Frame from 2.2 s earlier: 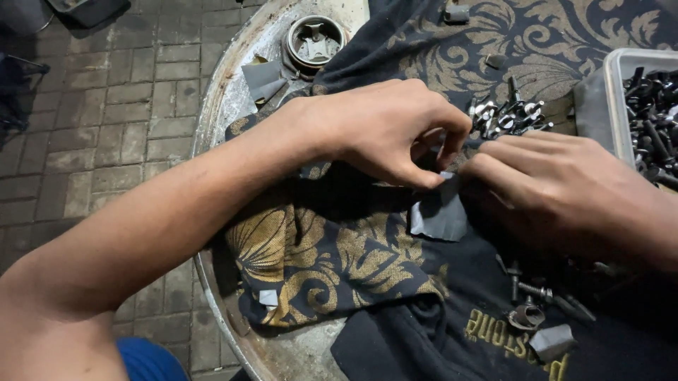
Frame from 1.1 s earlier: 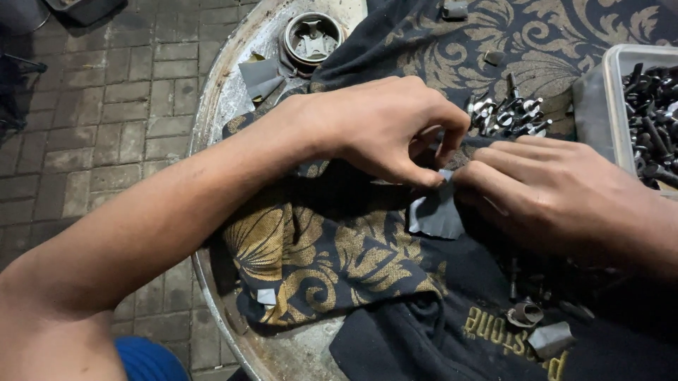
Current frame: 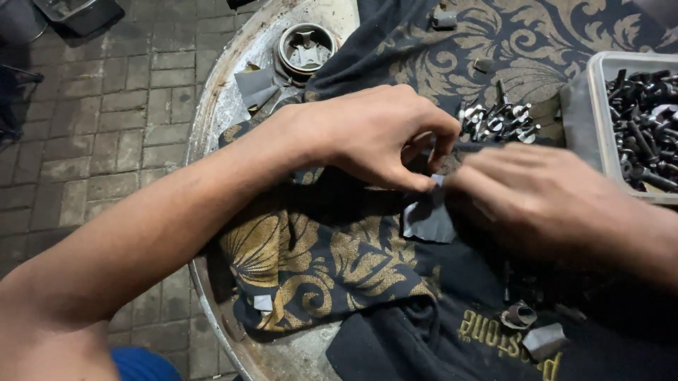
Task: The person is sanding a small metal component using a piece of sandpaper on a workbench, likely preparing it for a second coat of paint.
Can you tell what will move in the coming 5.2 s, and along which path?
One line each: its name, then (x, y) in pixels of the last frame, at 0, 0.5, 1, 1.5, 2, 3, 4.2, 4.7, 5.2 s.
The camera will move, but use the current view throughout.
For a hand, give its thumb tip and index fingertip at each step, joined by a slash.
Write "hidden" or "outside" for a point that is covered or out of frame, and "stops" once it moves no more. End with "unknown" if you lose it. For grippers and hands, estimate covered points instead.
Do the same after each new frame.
right hand: (468, 206)/(460, 192) (463, 191)/(469, 177) (464, 208)/(460, 193) (469, 209)/(463, 201) (473, 189)/(469, 174) (464, 213)/(462, 200) (468, 207)/(468, 195) (466, 198)/(470, 183) (461, 203)/(469, 195)

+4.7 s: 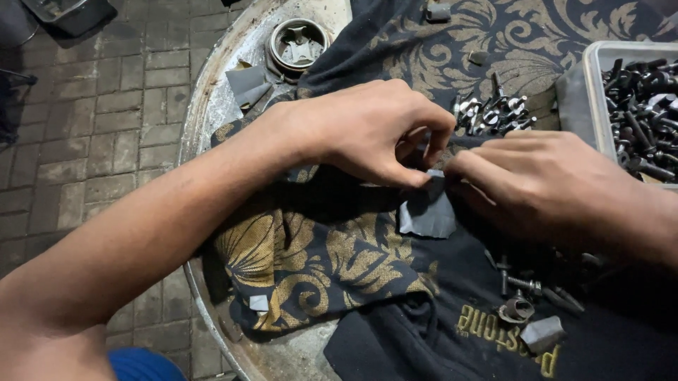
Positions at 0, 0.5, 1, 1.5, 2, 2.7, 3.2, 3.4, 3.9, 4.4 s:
right hand: (461, 193)/(464, 178) (456, 198)/(464, 190) (465, 199)/(471, 195) (471, 188)/(470, 179) (463, 201)/(460, 192) (463, 193)/(465, 182) (461, 202)/(464, 195) (463, 195)/(468, 186) (461, 195)/(464, 185) (465, 204)/(459, 196)

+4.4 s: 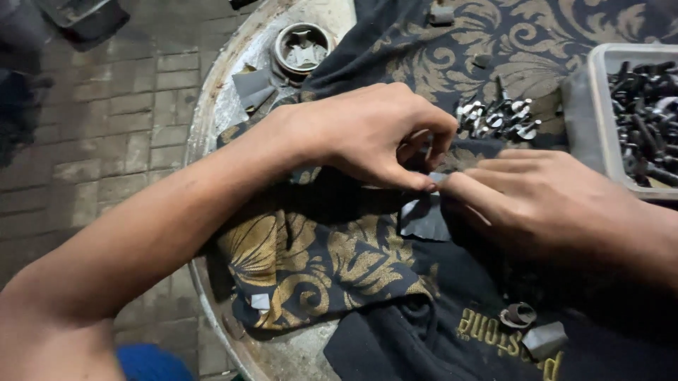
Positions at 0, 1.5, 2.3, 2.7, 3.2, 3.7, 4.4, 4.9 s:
grey piece of sandpaper: (425, 213) (429, 206) (438, 209) stops
left hand: (432, 188)/(426, 160) (409, 200)/(433, 165) (427, 213)/(442, 162) (431, 206)/(437, 161) stops
right hand: (466, 206)/(460, 198) (475, 201)/(487, 199) (469, 191)/(466, 173) (478, 201)/(480, 197) (482, 191)/(455, 168) (472, 207)/(474, 203) (481, 208)/(478, 204) (484, 200)/(477, 186)

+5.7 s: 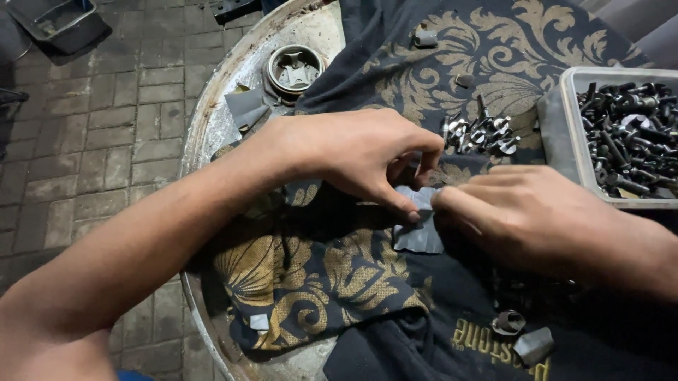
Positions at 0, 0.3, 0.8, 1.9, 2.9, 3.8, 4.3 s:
right hand: (452, 220)/(458, 216) (462, 224)/(452, 213) (462, 207)/(453, 188) (451, 224)/(450, 217) (462, 209)/(450, 185) (461, 210)/(449, 186) (450, 234)/(458, 230)

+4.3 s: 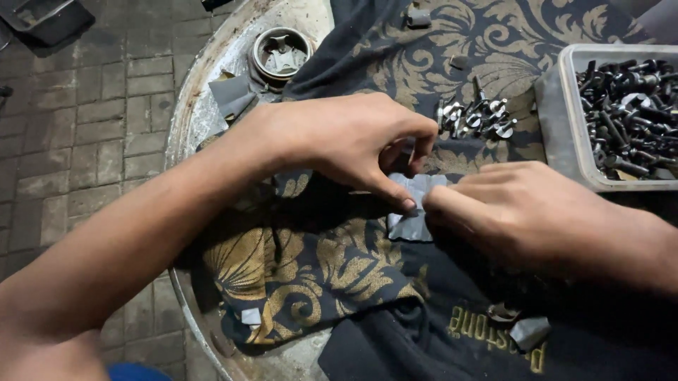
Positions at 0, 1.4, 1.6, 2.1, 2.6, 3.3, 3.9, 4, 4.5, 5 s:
right hand: (444, 221)/(452, 217) (445, 229)/(441, 222) (448, 209)/(462, 202) (458, 195)/(449, 179) (451, 210)/(463, 207) (441, 232)/(452, 231) (437, 239)/(450, 241) (454, 198)/(457, 187) (446, 220)/(458, 210) (443, 235)/(460, 235)

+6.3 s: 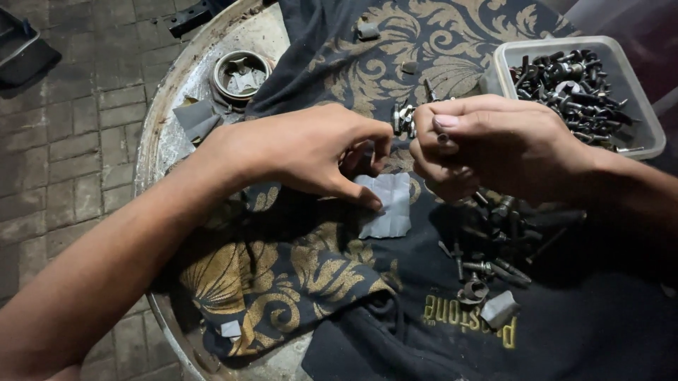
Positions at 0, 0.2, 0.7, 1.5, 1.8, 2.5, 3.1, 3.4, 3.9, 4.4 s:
small metal cylindrical part: (443, 138) (448, 134) (424, 166) (398, 200) (400, 196) (401, 196) (398, 194) hidden hidden hidden
right hand: (442, 126)/(455, 157) (448, 124)/(460, 155) (419, 164)/(429, 170) (402, 207)/(406, 195) (401, 209)/(413, 193) (404, 206)/(408, 192) (403, 201)/(416, 189) (405, 195)/(410, 184) (409, 197)/(390, 189) (406, 203)/(390, 200)

